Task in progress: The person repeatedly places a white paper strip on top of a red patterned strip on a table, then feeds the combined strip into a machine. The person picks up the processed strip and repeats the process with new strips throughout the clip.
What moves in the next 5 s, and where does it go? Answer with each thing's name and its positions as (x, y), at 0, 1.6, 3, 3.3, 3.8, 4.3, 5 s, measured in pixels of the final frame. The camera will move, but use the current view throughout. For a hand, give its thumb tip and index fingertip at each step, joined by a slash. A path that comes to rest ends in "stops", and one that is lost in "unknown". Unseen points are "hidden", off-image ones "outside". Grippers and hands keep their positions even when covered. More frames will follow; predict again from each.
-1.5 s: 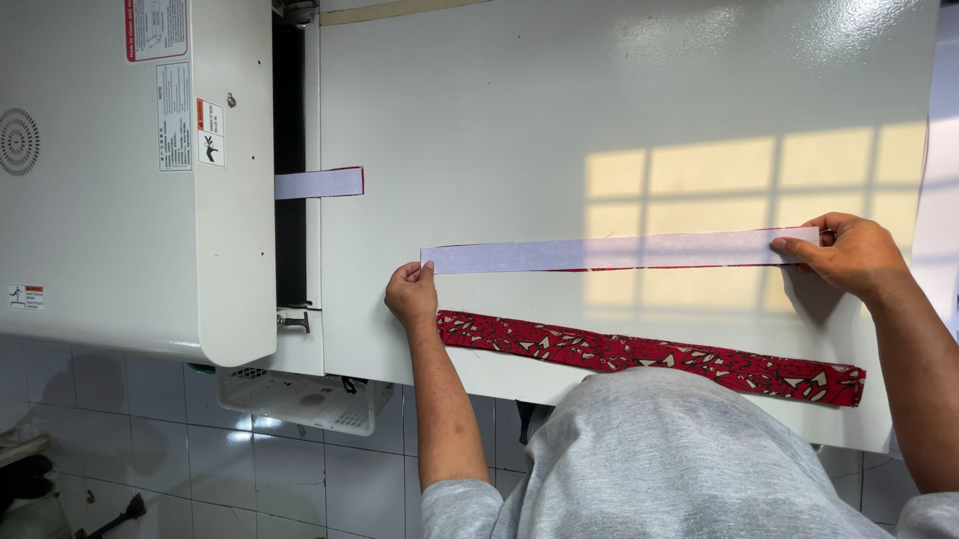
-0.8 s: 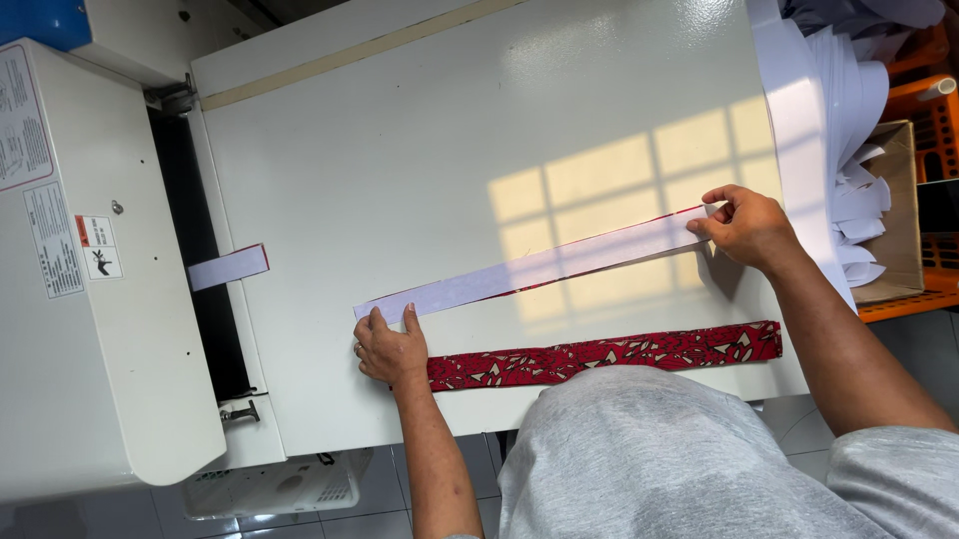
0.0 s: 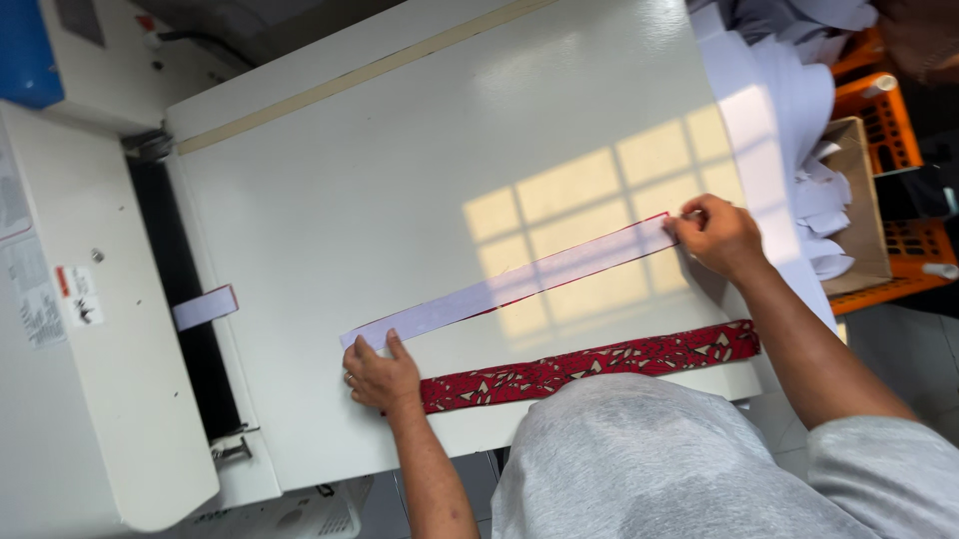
white paper strip: (506, 286) (295, 310) (253, 360) stops
red patterned fabric strip: (509, 299) (313, 317) (270, 364) stops
red patterned fabric strip: (584, 367) (584, 367) (584, 367) (584, 367) (566, 374) (554, 384) (499, 314)
left hand: (396, 333)/(362, 338) (272, 321)/(235, 341) (357, 376)/(338, 387) (396, 415)/(381, 422) (378, 432)/(366, 420) (415, 445)/(406, 429) (345, 362)/(321, 360)
right hand: (667, 224)/(687, 217) (649, 203)/(665, 204) (676, 217)/(692, 204) (680, 227)/(697, 217) (677, 220)/(696, 216) (547, 368)/(529, 322) (635, 256)/(641, 235)

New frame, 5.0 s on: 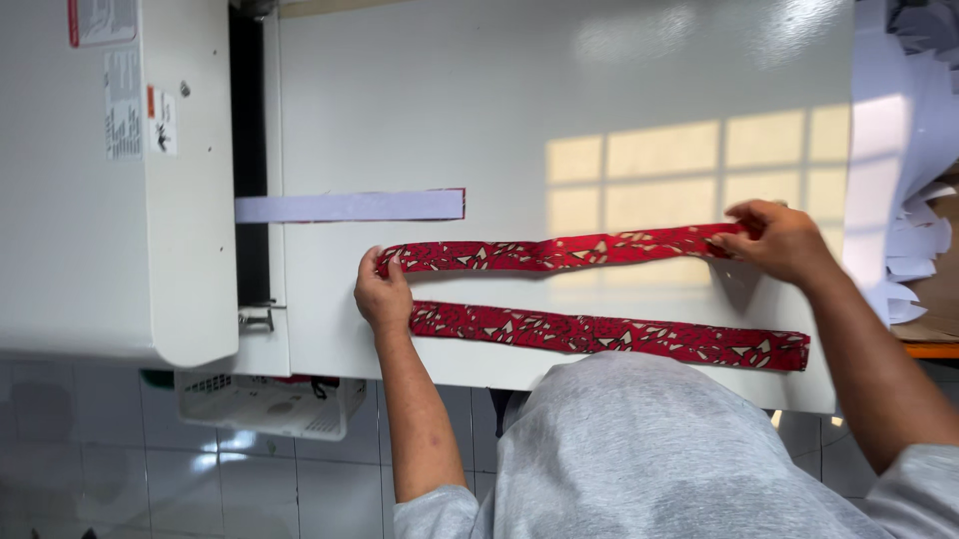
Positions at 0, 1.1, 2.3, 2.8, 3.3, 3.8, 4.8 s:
red patterned fabric strip: (566, 253) (586, 240) stops
white paper strip: hidden (850, 196) (801, 192) (680, 319) (442, 293) (573, 251) (588, 241)
left hand: (398, 258)/(374, 249) (454, 278)/(405, 265) (567, 287)/(535, 246) (614, 324)/(623, 297) (383, 286)/(408, 271) (388, 261)/(384, 257) (400, 257)/(389, 264)
right hand: (721, 238)/(733, 219) (836, 220)/(869, 220) (843, 220)/(813, 192) (616, 298)/(629, 287) (649, 341)/(650, 324) (746, 248)/(744, 241) (741, 229)/(753, 231)

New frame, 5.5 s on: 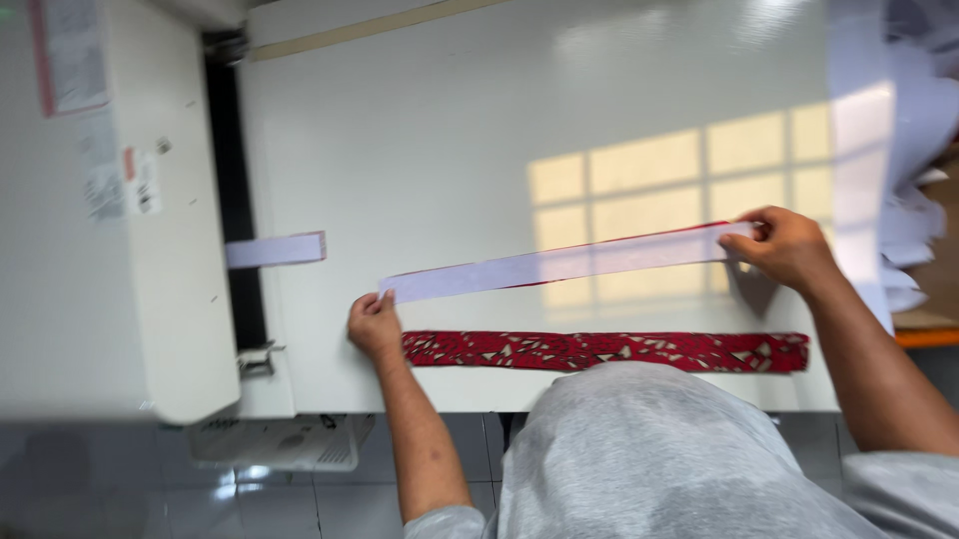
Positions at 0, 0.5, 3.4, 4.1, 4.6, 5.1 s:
red patterned fabric strip: (566, 275) (577, 272) (365, 277) (329, 316) stops
white paper strip: (566, 264) (575, 259) (362, 268) (325, 304) stops
red patterned fabric strip: (599, 350) (599, 350) (599, 350) (584, 361) (548, 386) (527, 420)
left hand: (389, 292)/(376, 297) (391, 293)/(382, 300) (331, 281)/(291, 293) (427, 359)/(416, 368) (425, 364)/(422, 355) (449, 371)/(440, 367)
right hand: (723, 243)/(742, 226) (725, 239)/(746, 225) (728, 189)/(727, 208) (718, 187)/(721, 196) unknown

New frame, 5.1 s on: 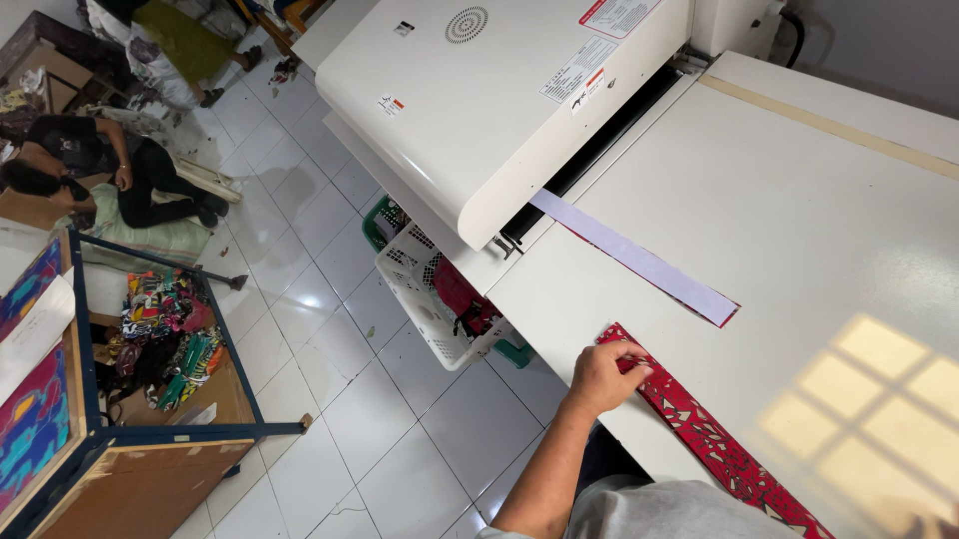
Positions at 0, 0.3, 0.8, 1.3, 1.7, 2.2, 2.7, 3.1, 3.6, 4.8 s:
red patterned fabric strip: (722, 454) (740, 446) (818, 449) (892, 441) (919, 431) (935, 431) stops
white paper strip: hidden hidden hidden hidden hidden outside outside outside (952, 509) (830, 419)
left hand: (651, 367)/(645, 358) (706, 361)/(704, 355) (657, 302)/(652, 302) (694, 298)/(681, 271) (721, 369)/(701, 317) (713, 376)/(694, 327) (699, 388)/(680, 344) (681, 389)/(670, 348) (860, 500)/(909, 449) (661, 278)/(658, 276)
right hand: (888, 465)/(935, 446) (755, 482)/(761, 455) (899, 523)/(904, 524) outside outside outside outside outside outside/(944, 520) outside

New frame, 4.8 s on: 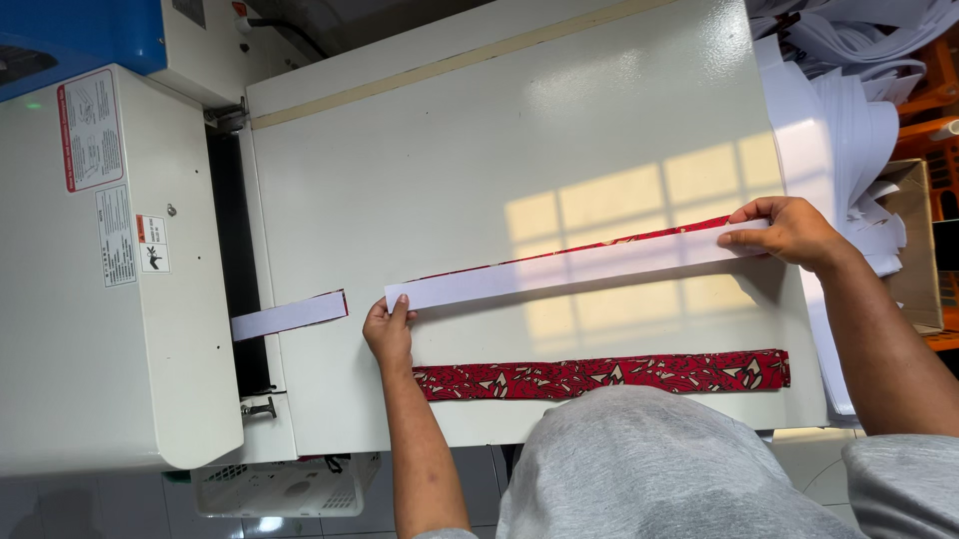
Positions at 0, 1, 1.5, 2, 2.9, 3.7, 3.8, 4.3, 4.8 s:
red patterned fabric strip: (581, 247) (581, 247) (592, 262) (592, 269) (579, 275) (574, 275) (566, 270) (549, 263) (450, 251)
white paper strip: (577, 266) (589, 261) (599, 249) (581, 266) (579, 264) (577, 264) (569, 259) (551, 253) (450, 242)
left hand: (402, 298)/(401, 297) (407, 300)/(400, 303) (429, 292)/(396, 291) (428, 303)/(405, 301) (410, 303)/(397, 301) (417, 299)/(394, 292) (458, 294)/(426, 288) (489, 267)/(435, 264) (405, 252)/(359, 255)
right hand: (726, 237)/(732, 227) (741, 230)/(751, 218) (749, 220)/(777, 193) (739, 246)/(755, 209) (735, 240)/(758, 207) (737, 234)/(758, 211) (715, 242)/(732, 213) (721, 247)/(747, 218) (719, 228)/(746, 212)

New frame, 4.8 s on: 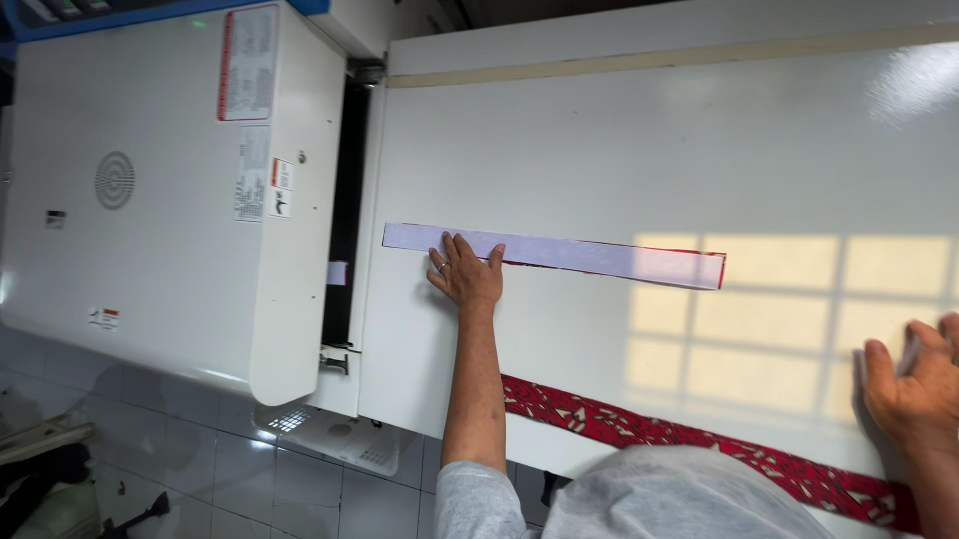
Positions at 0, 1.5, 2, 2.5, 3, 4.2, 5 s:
red patterned fabric strip: (550, 265) (429, 262) stops
white paper strip: (550, 253) (429, 252) stops
red patterned fabric strip: (689, 440) (680, 441) (687, 459) (675, 480) (658, 493) (648, 319) (623, 318)
left hand: (501, 249)/(454, 237) (484, 379)/(465, 384) (466, 390)/(467, 395) (491, 425)/(490, 422) (549, 455)/(543, 433) (505, 324)/(462, 298) (504, 356)/(465, 331)
right hand: (869, 339)/(913, 332) (866, 336)/(922, 333) (867, 354)/(920, 341) (823, 372)/(846, 358) (652, 500)/(648, 481) (798, 375)/(844, 332) outside

